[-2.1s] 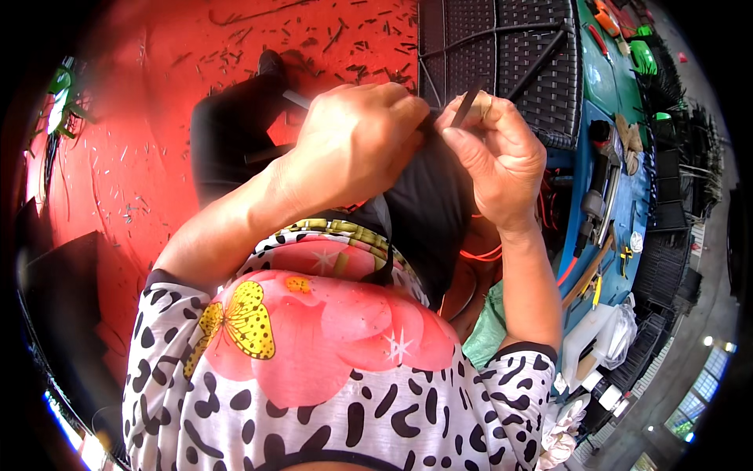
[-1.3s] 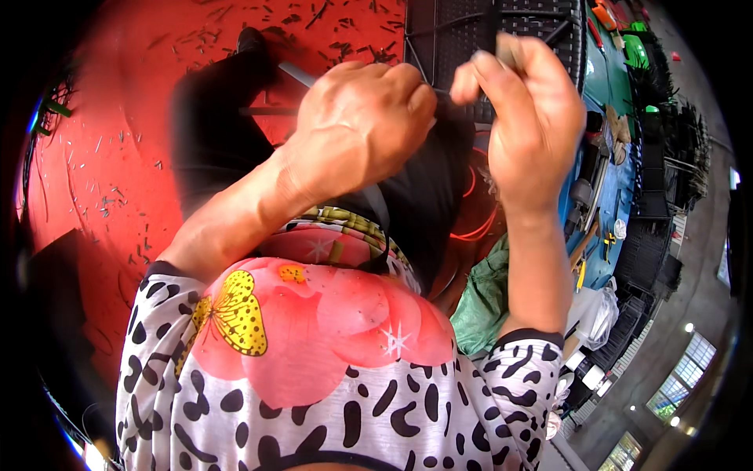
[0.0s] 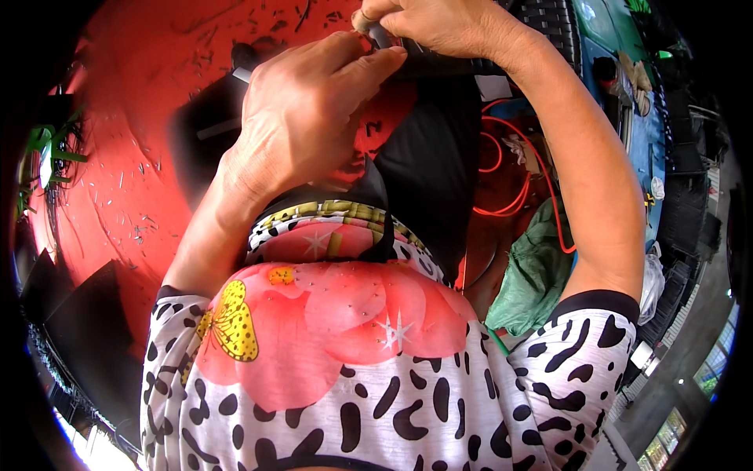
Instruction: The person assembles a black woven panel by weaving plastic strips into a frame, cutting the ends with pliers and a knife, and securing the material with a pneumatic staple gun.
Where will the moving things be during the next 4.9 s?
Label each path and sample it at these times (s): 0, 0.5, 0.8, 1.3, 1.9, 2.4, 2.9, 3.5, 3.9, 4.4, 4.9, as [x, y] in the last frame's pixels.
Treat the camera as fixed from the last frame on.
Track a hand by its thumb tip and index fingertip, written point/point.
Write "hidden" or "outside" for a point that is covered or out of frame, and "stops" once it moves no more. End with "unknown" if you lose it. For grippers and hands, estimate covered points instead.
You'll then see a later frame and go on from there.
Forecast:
black woven panel frame: [500, 29] [457, 66] [456, 70] [486, 22] [454, 13] [442, 1] [477, 8] [505, 29] [494, 45] [494, 51] [504, 44]
gray pneumatic staple gun: [608, 88] [608, 88] [608, 88] [608, 88] [608, 88] [608, 88] [608, 88] [608, 88] [608, 88] [608, 88] [611, 106]
black plastic strip: [380, 35] [380, 35] [378, 45] [384, 49] [392, 54] [401, 50] hidden hidden hidden hidden hidden
left hand: [352, 81]/[396, 48] [352, 86]/[394, 52] [356, 95]/[406, 45] [361, 79]/[396, 49] [362, 87]/[381, 20] [371, 106]/[367, 42] [372, 106]/[386, 67] [375, 100]/[390, 69] [367, 103]/[384, 71] [352, 99]/[367, 71] [356, 124]/[369, 89]
right hand: [392, 28]/[372, 33] [382, 45]/[365, 39] [394, 59]/[375, 59] [405, 95]/[407, 68] [418, 73]/[427, 64] [396, 65]/[379, 53] [385, 63]/[386, 60] [412, 65]/[394, 32] [403, 95]/[409, 53] [490, 75]/[515, 49] [590, 107]/[612, 110]

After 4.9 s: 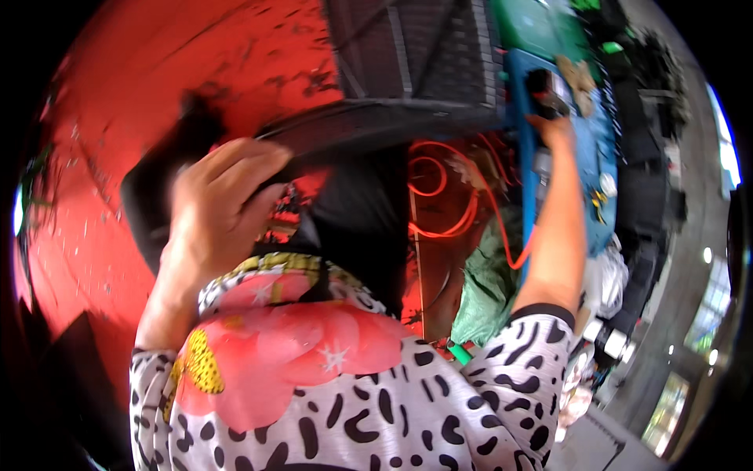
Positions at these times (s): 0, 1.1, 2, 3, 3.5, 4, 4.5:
black woven panel frame: [406, 82] [336, 83] [341, 82] [353, 64] [409, 54] [406, 49] [400, 63]
gray pneumatic staple gun: [548, 112] [478, 254] [446, 269] [556, 136] [555, 129] stops
left hand: [271, 187]/[278, 153] [304, 180]/[315, 143] [309, 185]/[317, 138] [261, 170]/[280, 103] [245, 164]/[240, 103] [235, 152]/[233, 93] [248, 159]/[242, 96]
right hand: [526, 116]/[551, 115] [437, 341]/[438, 326] [428, 342]/[425, 327] [549, 141]/[564, 133] [567, 128]/[591, 128] [554, 228]/[569, 230] [560, 242]/[579, 234]

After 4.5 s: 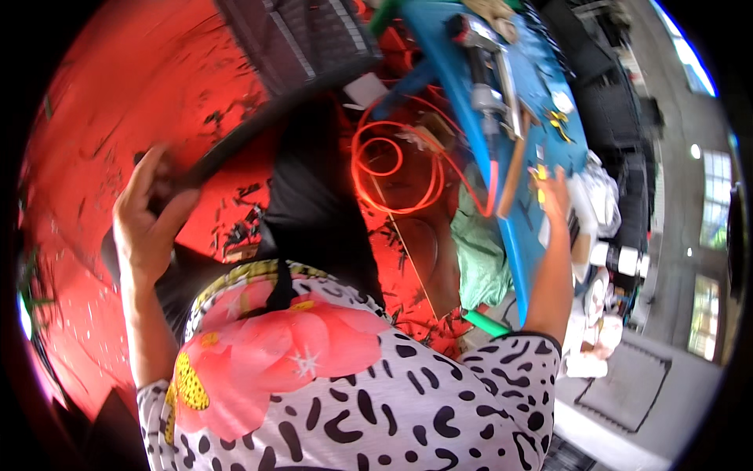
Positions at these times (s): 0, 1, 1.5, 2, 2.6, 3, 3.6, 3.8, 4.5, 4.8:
black woven panel frame: [300, 59] [224, 66] [229, 73] [226, 82] [224, 73] [236, 76] [238, 82] [234, 82] [221, 73] [233, 74]
yellow-handled cutting pliers: [541, 183] [209, 148] [235, 145] [545, 188] [498, 201] stops
black plastic strip: hidden hidden hidden hidden hidden [228, 165] [231, 140] [216, 131] [227, 130] [229, 131]
left hand: [192, 187]/[173, 137] [207, 184]/[196, 126] [218, 192]/[190, 121] [208, 183]/[164, 98] [207, 187]/[141, 109] [227, 196]/[211, 166] [228, 182]/[205, 163] [232, 181]/[205, 165] [217, 179]/[205, 144] [213, 181]/[217, 147]
right hand: [543, 188]/[562, 175] [309, 127]/[264, 91] [327, 116]/[281, 92] [545, 149]/[568, 147] [199, 184]/[189, 167] [230, 177]/[226, 167] [220, 147]/[228, 146] [207, 136]/[214, 137] [208, 125]/[213, 130] [228, 127]/[230, 129]

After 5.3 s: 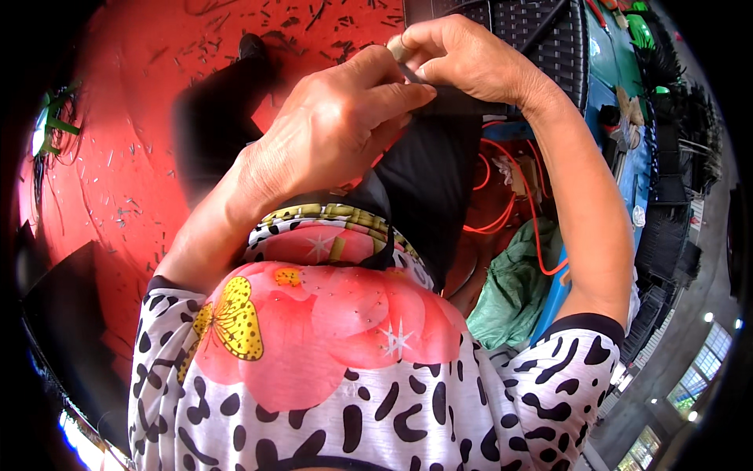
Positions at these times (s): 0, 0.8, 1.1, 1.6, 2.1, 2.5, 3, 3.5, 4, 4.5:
black woven panel frame: [512, 41] [504, 61] [505, 60] [508, 36] [517, 39] [514, 41] [515, 46] [477, 39] [479, 43] [523, 31]
black plastic strip: [412, 75] [407, 69] [404, 66] [407, 62] [410, 58] [410, 72] [412, 74] [415, 77] [418, 80] hidden
left hand: [391, 110]/[429, 86] [386, 104]/[422, 76] [393, 106]/[426, 78] [393, 107]/[427, 82] [374, 92]/[422, 70] [381, 98]/[427, 78] [391, 102]/[432, 80] [387, 95]/[421, 68] [392, 113]/[413, 60] [405, 76]/[407, 48]
right hand: [423, 69]/[387, 52] [415, 99]/[430, 58] [429, 99]/[433, 53] [430, 75]/[399, 72] [424, 55]/[398, 51] [420, 79]/[393, 74] [426, 69]/[394, 59] [417, 105]/[425, 98] [428, 106]/[434, 99] [426, 54]/[417, 35]

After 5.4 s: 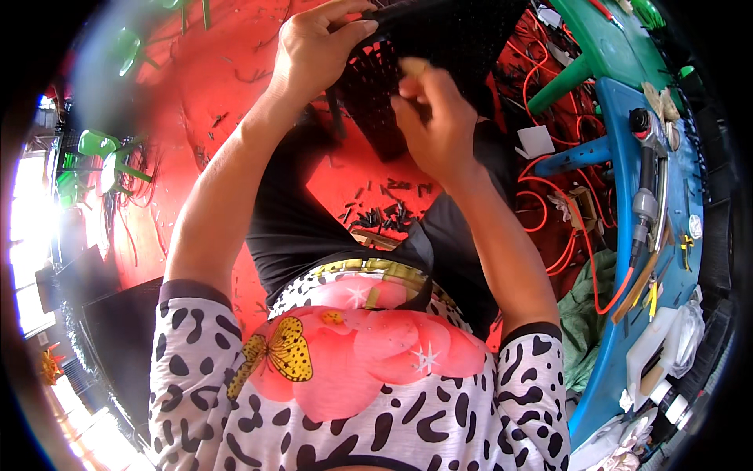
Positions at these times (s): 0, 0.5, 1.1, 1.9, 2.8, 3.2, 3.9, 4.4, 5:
black woven panel frame: [418, 53] [420, 53] [431, 51] [421, 53] [418, 60] [391, 70] [365, 71] [364, 76] [354, 78]
gray pneumatic staple gun: [647, 171] [647, 171] [647, 171] [647, 171] [673, 90] [510, 58] [449, 116] [447, 108] [436, 115]
left hand: [363, 29]/[361, 14] [355, 21]/[355, 15] [354, 20]/[346, 19] [341, 16]/[338, 19] [364, 21]/[360, 19] stops
right hand: [396, 96]/[401, 67] [378, 64]/[374, 31] [368, 71]/[364, 32] [500, 53]/[518, 23] [654, 85]/[654, 89] [472, 97]/[478, 90] [429, 172]/[414, 144] [425, 174]/[417, 143] [411, 174]/[421, 130]

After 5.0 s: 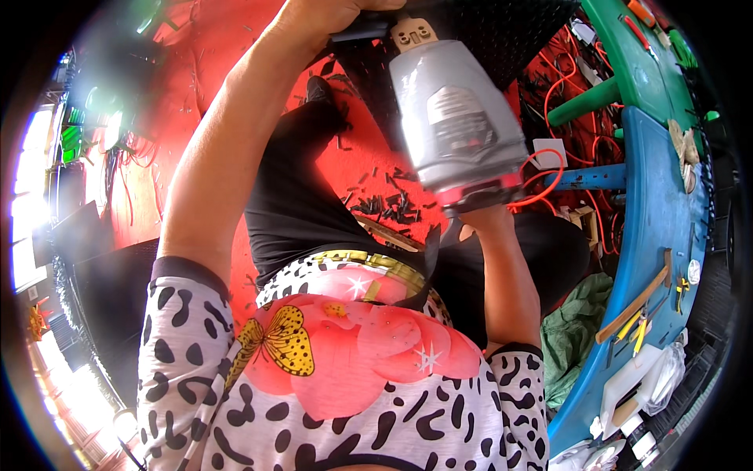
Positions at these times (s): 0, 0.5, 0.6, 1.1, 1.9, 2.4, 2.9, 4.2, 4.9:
black woven panel frame: [376, 65] [380, 65] [378, 64] [419, 53] [466, 45] [479, 65] [468, 80] [456, 52] [451, 63]
gray pneumatic staple gun: [456, 115] [456, 109] [455, 107] [522, 103] [662, 181] [659, 207] stops
yellow-handled cutting pliers: [635, 329] [635, 329] [635, 329] [635, 329] [635, 329] [635, 329] [637, 322] [479, 195] [545, 79]
left hand: [391, 3]/outside outside outside outside outside/[357, 8] [355, 46]/[348, 42] [360, 23]/[366, 16] [442, 197]/[445, 159] [367, 37]/[373, 3]
right hand: [422, 174]/[439, 130] [427, 158]/[432, 131] [419, 153]/[432, 124] [471, 141]/[473, 134] [655, 191]/[678, 192] [643, 301]/[658, 305] [624, 320]/[646, 320] [467, 284]/[460, 154] [500, 116]/[558, 56]

